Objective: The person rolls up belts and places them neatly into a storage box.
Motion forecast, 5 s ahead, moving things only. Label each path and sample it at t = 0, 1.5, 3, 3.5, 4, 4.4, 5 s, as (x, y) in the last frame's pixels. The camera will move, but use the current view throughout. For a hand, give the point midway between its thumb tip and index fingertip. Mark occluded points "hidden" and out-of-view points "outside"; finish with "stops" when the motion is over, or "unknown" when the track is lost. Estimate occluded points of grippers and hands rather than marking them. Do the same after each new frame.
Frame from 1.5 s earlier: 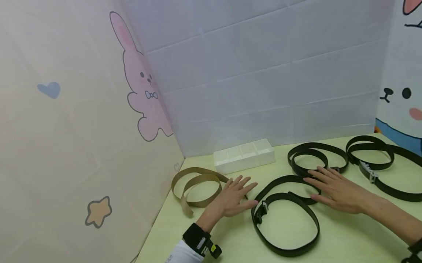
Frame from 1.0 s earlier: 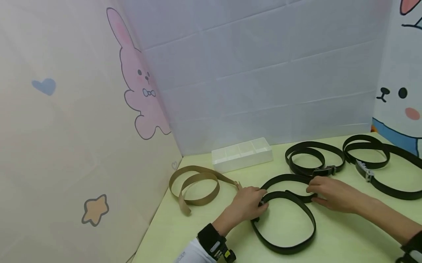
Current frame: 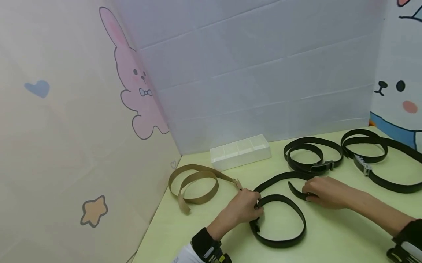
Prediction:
black leather belt: (280, 205) (281, 210) (285, 202) (289, 206) (295, 202) (300, 205) (314, 214)
left hand: (261, 207) (284, 196) (258, 216) (260, 221) (260, 227) stops
right hand: (308, 201) (303, 244) (326, 194) (332, 188) (336, 180) (332, 185) unknown

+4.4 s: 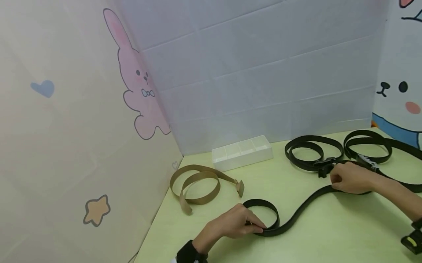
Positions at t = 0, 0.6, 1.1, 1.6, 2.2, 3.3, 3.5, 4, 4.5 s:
black leather belt: (301, 206) (316, 215) (322, 221) (313, 217) (294, 207) (294, 193) (293, 194) (291, 196) (290, 196)
left hand: (264, 231) (264, 229) (268, 229) (280, 226) (289, 216) (281, 216) (276, 219) (271, 225) (274, 227)

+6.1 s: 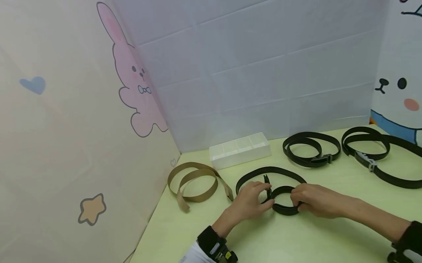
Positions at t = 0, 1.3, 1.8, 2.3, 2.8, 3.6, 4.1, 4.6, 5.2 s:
black leather belt: (279, 192) (280, 191) (281, 190) (274, 186) (267, 194) (266, 196) (267, 197) (271, 199) (272, 201)
left hand: (273, 196) (276, 195) (275, 190) (269, 195) (263, 205) (263, 208) (263, 208) (264, 210) (266, 215)
right hand: (298, 212) (280, 190) (279, 191) (275, 215) (290, 207) (284, 207) (282, 210) (302, 197) (308, 192)

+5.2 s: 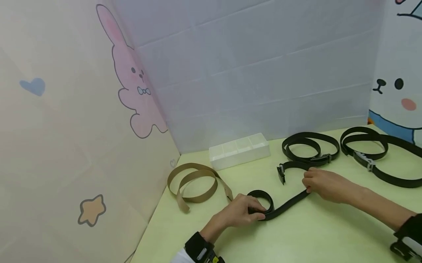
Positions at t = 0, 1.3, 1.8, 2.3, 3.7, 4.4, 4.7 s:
black leather belt: (272, 201) (279, 198) (273, 196) (275, 198) (266, 190) stops
left hand: (265, 215) (289, 215) (282, 212) (261, 194) (290, 224) (269, 194) (269, 196)
right hand: (308, 192) (283, 187) (286, 213) (286, 213) (278, 196) (273, 195) (274, 196)

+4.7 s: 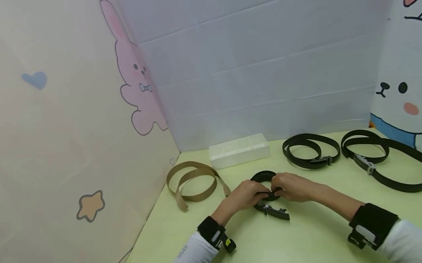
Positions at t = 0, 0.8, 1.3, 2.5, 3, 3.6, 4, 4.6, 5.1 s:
black leather belt: (266, 191) (264, 192) (263, 195) (269, 201) (271, 202) (272, 203) (275, 202) (276, 202) (282, 195)
left hand: (268, 196) (264, 199) (260, 201) (269, 213) (272, 214) (275, 215) (280, 216) (281, 217) (258, 172)
right hand: (273, 196) (282, 210) (293, 203) (285, 189) (279, 184) (282, 191) (277, 196) (277, 195) (274, 182)

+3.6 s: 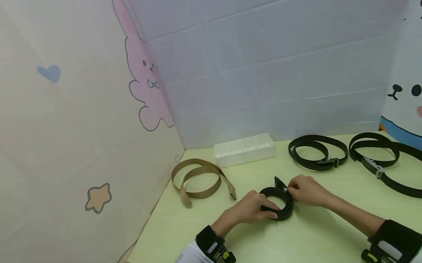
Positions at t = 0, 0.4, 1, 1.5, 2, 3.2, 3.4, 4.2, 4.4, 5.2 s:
black leather belt: (277, 202) (280, 202) (280, 202) (287, 195) (279, 191) (250, 165) (245, 162) (221, 143) (221, 141) (222, 150)
left hand: (279, 215) (285, 216) (285, 217) (264, 172) (272, 179) (249, 166) (243, 164) (221, 146) (221, 146) (220, 151)
right hand: (287, 191) (282, 196) (282, 195) (279, 181) (276, 180) (253, 164) (247, 161) (224, 145) (223, 144) (224, 152)

